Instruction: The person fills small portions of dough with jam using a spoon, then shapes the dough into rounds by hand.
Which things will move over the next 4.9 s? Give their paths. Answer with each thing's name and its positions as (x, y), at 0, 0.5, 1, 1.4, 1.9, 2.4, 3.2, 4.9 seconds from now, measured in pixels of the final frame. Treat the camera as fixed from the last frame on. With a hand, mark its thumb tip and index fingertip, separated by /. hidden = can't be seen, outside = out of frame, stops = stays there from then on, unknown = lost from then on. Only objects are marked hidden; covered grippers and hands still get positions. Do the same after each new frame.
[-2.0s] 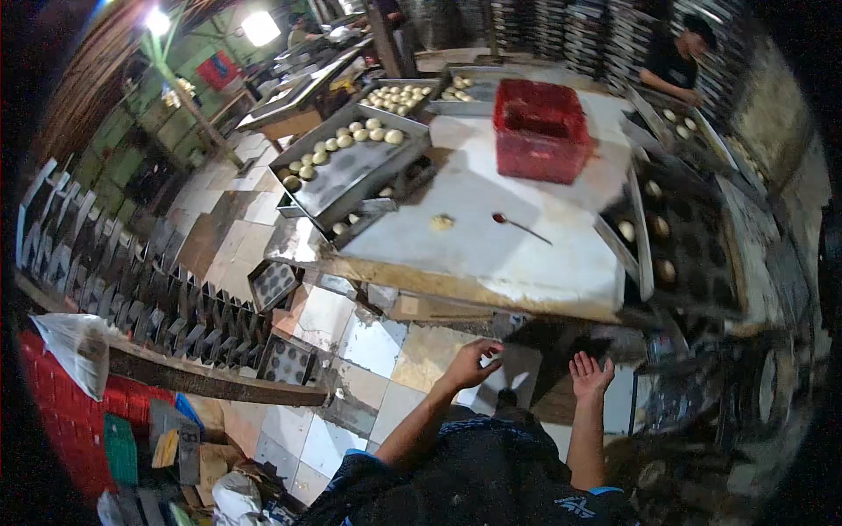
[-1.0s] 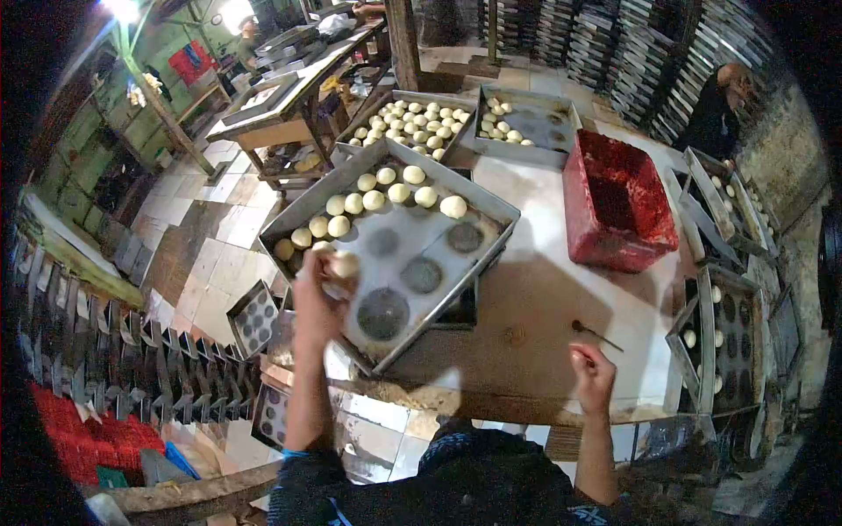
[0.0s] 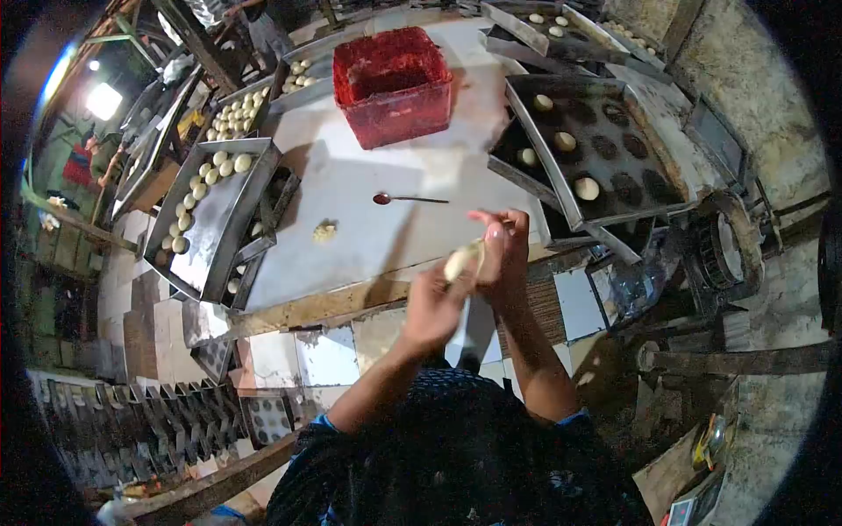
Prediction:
metal spoon: (408, 199) (408, 199) (393, 125) (385, 78) (377, 94) (363, 167) (398, 195) (398, 195)
pale dough ball: (463, 264) (306, 195) (304, 171) (308, 182) (309, 161) (327, 154) (398, 183) hidden
left hand: (466, 263)/(473, 255) (294, 199)/(312, 195) (297, 171)/(313, 175) (299, 190)/(314, 189) (303, 163)/(314, 162) (315, 153)/(334, 152) (423, 212)/(387, 183) (506, 198)/(505, 199)
right hand: (495, 224)/(482, 217) (354, 221)/(350, 197) (400, 122)/(400, 121) (387, 83)/(387, 82) (379, 84)/(380, 89) (384, 168)/(363, 155) (406, 199)/(411, 192) (516, 183)/(505, 165)

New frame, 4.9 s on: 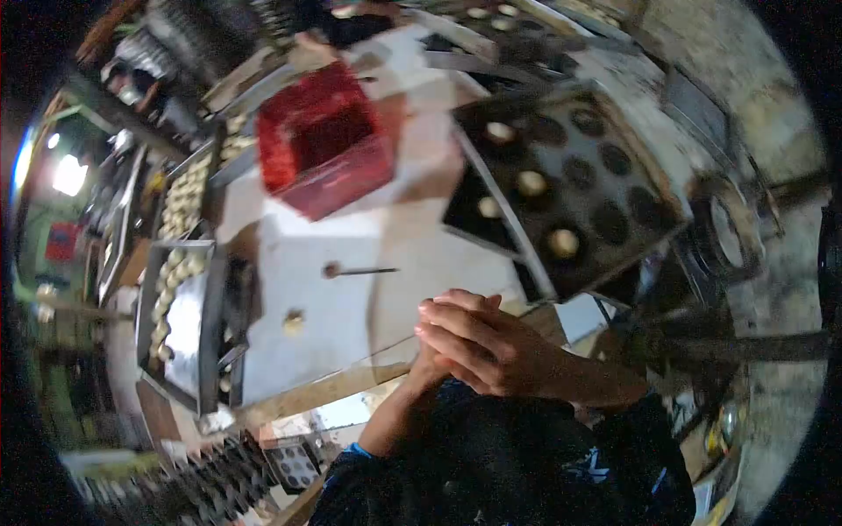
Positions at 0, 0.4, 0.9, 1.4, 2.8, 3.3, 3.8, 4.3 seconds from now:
metal spoon: (359, 271) (359, 271) (359, 271) (359, 271) (359, 271) (302, 168) (327, 163) (296, 169)
pale dough ball: (166, 352) (166, 352) (166, 352) (149, 345) (337, 344) (269, 277) (276, 291) (255, 262)
left hand: (458, 315)/(460, 300) (540, 299)/(531, 250) (214, 337)/(203, 328) (158, 336)/(150, 335) (311, 349)/(331, 334) (248, 272)/(269, 262) (257, 290)/(274, 282) (237, 261)/(251, 249)
right hand: (452, 355)/(437, 329) (584, 161)/(583, 151) (568, 146)/(574, 114) (322, 285)/(334, 274) (329, 291)/(327, 290) (298, 178)/(296, 170) (325, 159)/(326, 162) (295, 159)/(301, 167)

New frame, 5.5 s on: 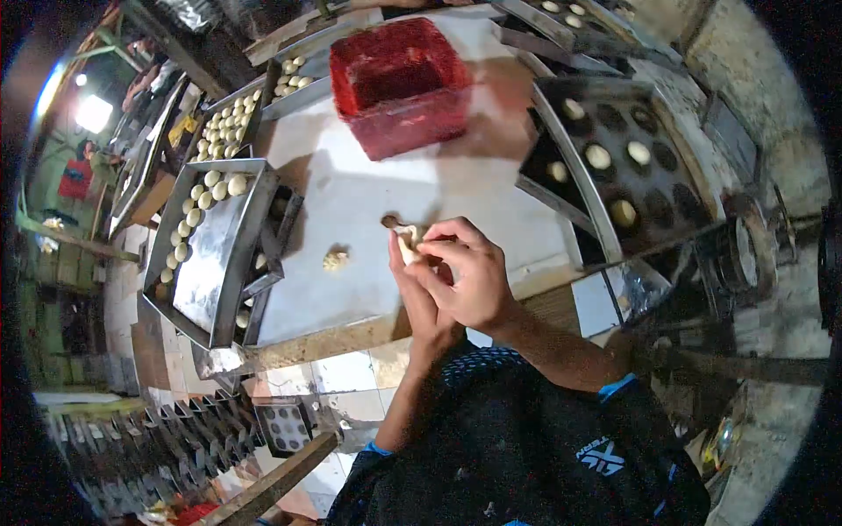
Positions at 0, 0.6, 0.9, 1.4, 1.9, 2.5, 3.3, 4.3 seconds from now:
pale dough ball: (409, 243) (430, 380) (307, 402) (274, 346) (526, 207) (604, 108) (611, 110) (611, 110)
pale dough ball: (182, 251) (182, 251) (182, 251) (182, 251) (182, 251) (182, 251) (182, 250) (598, 417)
left hand: (437, 269)/(395, 234) (460, 385)/(437, 363) (283, 423)/(306, 376) (284, 345)/(250, 275) (549, 198)/(555, 196) (550, 180)/(536, 153) (181, 242)/(180, 257) (591, 429)/(585, 387)
right hand: (420, 264)/(426, 246) (463, 421)/(460, 389) (310, 403)/(302, 389) (265, 344)/(275, 320) (555, 209)/(543, 166) (605, 117)/(606, 101) (390, 159)/(381, 141) (595, 402)/(595, 372)

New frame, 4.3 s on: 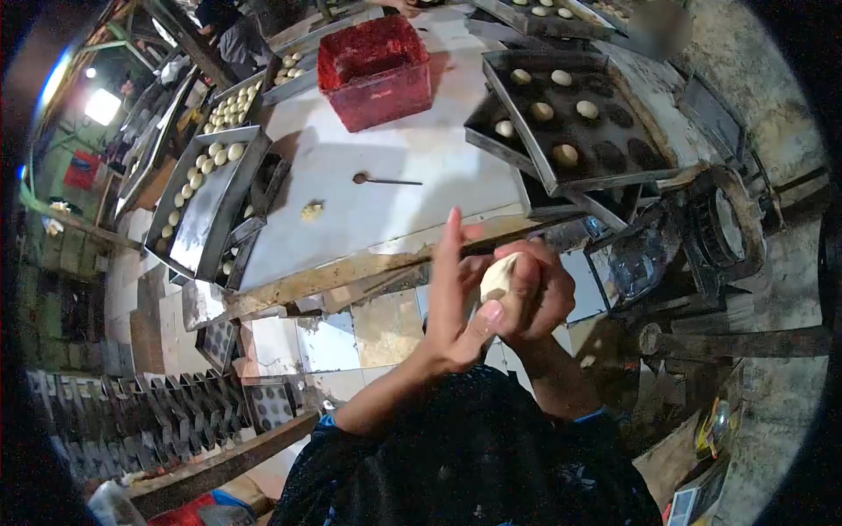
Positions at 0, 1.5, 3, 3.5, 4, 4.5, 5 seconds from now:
metal spoon: (387, 180) (358, 84) (371, 157) (382, 166) (393, 175) stops
pale dough ball: (501, 280) (304, 154) (325, 147) (349, 150) (401, 202) (304, 276) (251, 237)
left hand: (487, 283)/(470, 231) (293, 156)/(310, 157) (313, 148)/(325, 150) (331, 150)/(340, 146) (393, 210)/(390, 184) (329, 264)/(283, 239) (254, 242)/(235, 217)
right hand: (497, 266)/(494, 237) (358, 78)/(360, 77) (384, 159)/(367, 141) (372, 139)/(370, 143) (423, 189)/(427, 181) (306, 276)/(294, 247) (263, 249)/(254, 230)

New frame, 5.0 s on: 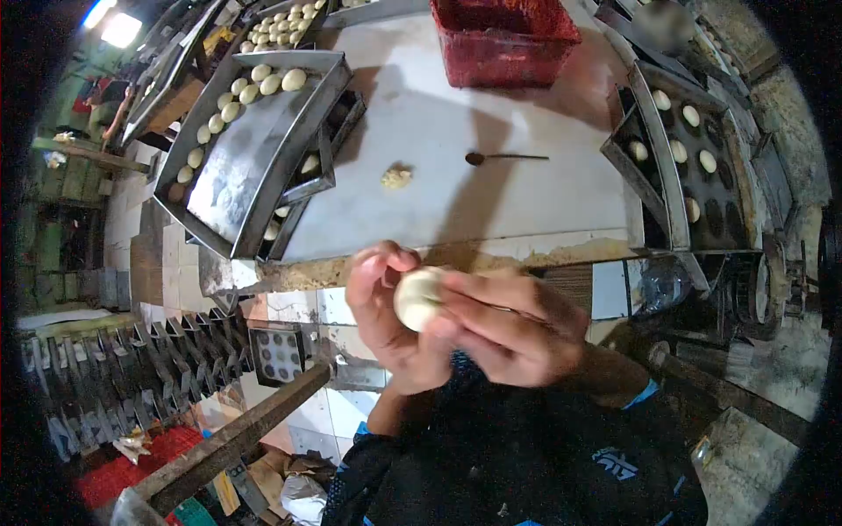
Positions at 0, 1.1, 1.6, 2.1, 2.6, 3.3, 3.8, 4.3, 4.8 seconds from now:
metal spoon: (505, 156) (505, 156) (505, 156) (505, 156) (505, 156) (505, 156) (496, 158) outside (501, 45)
pale dough ball: (422, 299) (713, 208) stops
pale dough ball: (271, 84) (271, 84) (271, 84) (343, 36) (671, 303) (548, 236) (423, 121) (411, 121) (396, 118)
left hand: (459, 333)/(386, 252) (681, 198)/(672, 175) (252, 96)/(251, 98) (354, 52)/(317, 1) (664, 315)/(666, 279) (533, 225)/(552, 222) (403, 107)/(418, 101) (400, 102)/(409, 105) (394, 98)/(404, 101)
right hand: (455, 329)/(455, 306) (711, 224)/(717, 192) (703, 148)/(705, 134) (516, 128)/(508, 118) (688, 317)/(682, 279) (575, 178)/(549, 174) (511, 158)/(513, 146) outside (507, 36)/(506, 39)

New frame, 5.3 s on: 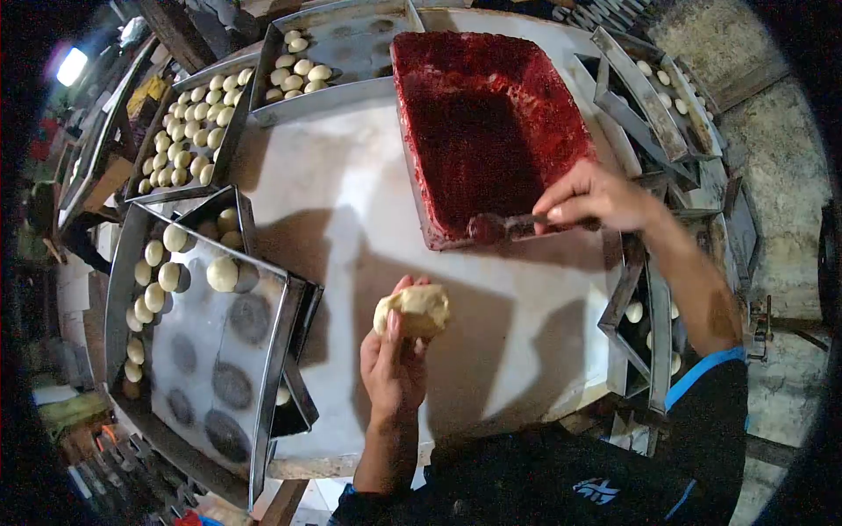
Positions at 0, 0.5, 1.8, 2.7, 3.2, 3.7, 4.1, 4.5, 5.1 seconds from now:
metal spoon: (518, 222) (476, 312) (492, 325) stops
pale dough ball: (412, 312) (419, 342) outside outside (697, 375) (709, 284) stops
pale dough ball: (222, 274) (222, 274) (222, 274) (222, 274) (222, 274) (222, 274) (222, 274) (324, 412) (667, 491)
left hand: (390, 314)/(408, 285) (403, 349)/(413, 326) outside outside (696, 389)/(697, 373) (651, 387)/(652, 367) (205, 287)/(197, 282) (336, 427)/(294, 410) (665, 500)/(672, 488)
right hand: (553, 225)/(535, 224) (506, 339)/(490, 323) outside outside (724, 385)/(726, 374) (710, 296)/(718, 275) (717, 355)/(723, 337) (626, 452)/(623, 431) (676, 493)/(678, 478)

